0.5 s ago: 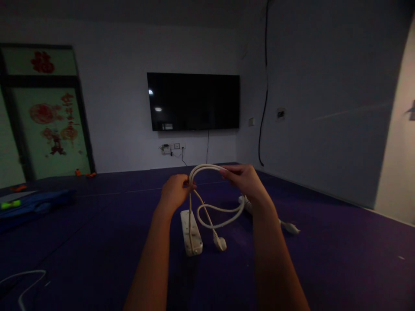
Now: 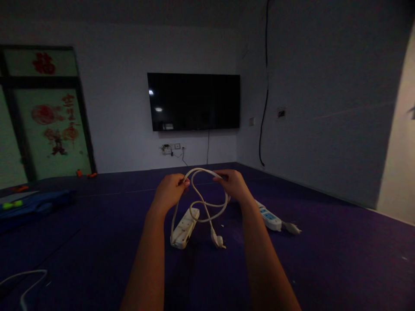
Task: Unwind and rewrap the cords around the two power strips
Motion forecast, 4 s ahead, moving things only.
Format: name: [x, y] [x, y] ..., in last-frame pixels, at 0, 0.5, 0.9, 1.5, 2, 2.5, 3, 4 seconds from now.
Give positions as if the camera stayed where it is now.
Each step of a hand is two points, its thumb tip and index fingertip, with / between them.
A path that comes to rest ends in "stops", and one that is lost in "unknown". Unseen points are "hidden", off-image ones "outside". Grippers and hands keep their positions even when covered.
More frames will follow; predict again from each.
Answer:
white Philips power strip with cord: [185, 227] [187, 224] [190, 221] [185, 215] [187, 207] [191, 194] [183, 197] [172, 172]
left hand: [189, 183]/[190, 188] [171, 174]/[173, 176] [170, 168]/[171, 169] [156, 161]/[157, 163] [141, 158]/[138, 159] [157, 166]/[151, 167] [200, 196]/[193, 170] [185, 166]/[165, 151]
right hand: [213, 178]/[210, 174] [232, 183]/[233, 181] [227, 181]/[226, 181] [191, 240]/[181, 221] [187, 211]/[182, 207] [203, 169]/[199, 166] [200, 163]/[196, 163] [197, 177]/[187, 162]

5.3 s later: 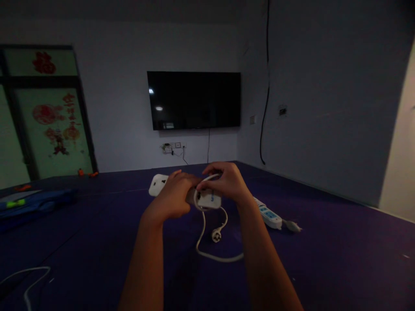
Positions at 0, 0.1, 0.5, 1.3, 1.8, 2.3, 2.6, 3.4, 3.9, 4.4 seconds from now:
white Philips power strip with cord: [186, 192] [190, 194] [206, 199] [176, 166] [172, 169] [148, 175] [149, 180] [190, 192] [196, 194] [189, 174]
left hand: [186, 203]/[206, 190] [188, 206]/[206, 191] [205, 214]/[215, 172] [185, 174]/[168, 151] [183, 173]/[160, 155] [161, 177]/[131, 159] [161, 181]/[144, 159] [191, 202]/[207, 164] [195, 206]/[216, 156] [197, 186]/[182, 138]
right hand: [197, 184]/[203, 177] [200, 184]/[204, 175] [211, 174]/[208, 170] [198, 176]/[196, 184] [193, 177]/[190, 182] [190, 193]/[186, 195] [184, 187]/[182, 189] [204, 175]/[204, 174] [207, 177]/[206, 179] [204, 172]/[203, 178]

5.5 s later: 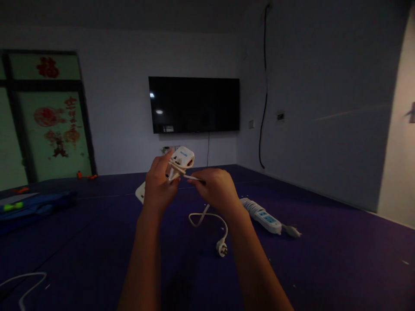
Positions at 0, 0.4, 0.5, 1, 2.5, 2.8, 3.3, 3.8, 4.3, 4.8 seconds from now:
white Philips power strip with cord: [169, 171] [174, 181] [173, 182] [189, 197] [199, 200] [208, 216] [203, 199] [189, 170] [140, 169] [170, 172]
left hand: [176, 177]/[175, 151] [183, 187]/[183, 162] [185, 189]/[185, 165] [197, 205]/[208, 177] [211, 221]/[198, 200] [222, 245]/[199, 218] [215, 232]/[202, 188] [202, 182]/[182, 165] [157, 169]/[133, 173] [179, 173]/[159, 168]
right hand: [190, 180]/[194, 185] [190, 181]/[193, 182] [188, 183]/[193, 181] [199, 200]/[198, 167] [213, 191]/[211, 181] [219, 199]/[213, 186] [212, 180]/[212, 183] [200, 172]/[201, 175] [172, 190]/[168, 197] [188, 175]/[184, 176]

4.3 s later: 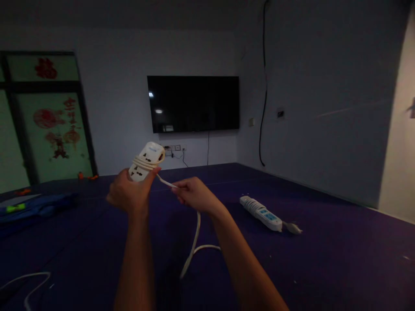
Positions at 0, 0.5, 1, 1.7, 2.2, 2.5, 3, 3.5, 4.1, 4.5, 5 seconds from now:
white Philips power strip with cord: [140, 168] [170, 171] [189, 184] [179, 189] [192, 198] [196, 195] [177, 164] [142, 167] [184, 180] [193, 185] [196, 188]
left hand: [157, 168]/[133, 173] [178, 172]/[159, 168] [202, 196]/[187, 175] [189, 202]/[179, 192] [194, 213]/[191, 196] [205, 218]/[200, 188] [192, 179]/[174, 160] [158, 167]/[133, 172] [179, 172]/[178, 184] [204, 194]/[193, 178] [202, 203]/[196, 185]
right hand: [172, 190]/[169, 196] [188, 174]/[184, 175] [201, 172]/[198, 174] [211, 195]/[205, 187] [206, 176]/[201, 178] [204, 174]/[199, 172] [196, 174]/[193, 177] [180, 190]/[174, 192] [196, 176]/[191, 176] [204, 172]/[199, 172] [200, 174]/[199, 175]

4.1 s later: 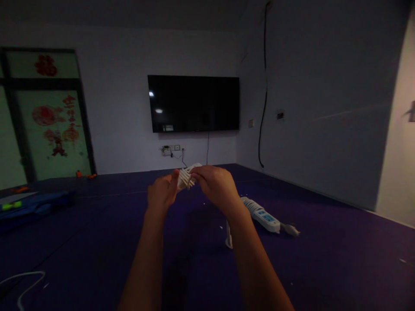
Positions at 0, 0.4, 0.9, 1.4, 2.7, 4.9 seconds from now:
white Philips power strip with cord: [182, 180] [191, 185] [194, 188] [211, 216] [148, 162] [200, 177]
left hand: [178, 171]/[176, 184] [202, 194]/[191, 178] [200, 203]/[195, 185] [216, 245]/[209, 216] unknown
right hand: [195, 176]/[190, 176] [203, 172]/[198, 172] [199, 174]/[198, 175] [211, 187]/[211, 184] [173, 187]/[177, 199] [197, 183]/[198, 183]

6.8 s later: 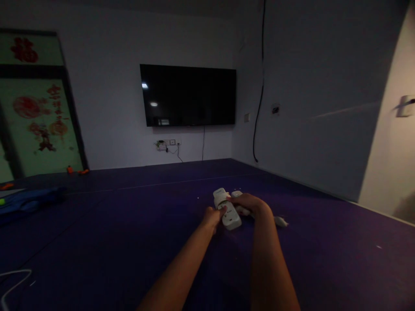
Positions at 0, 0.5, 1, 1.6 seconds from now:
left hand: [229, 206]/[227, 212] [232, 214]/[228, 216] unknown
right hand: [225, 198]/[234, 208] [227, 205]/[237, 211] [236, 188]/[238, 197] [234, 187]/[235, 194]

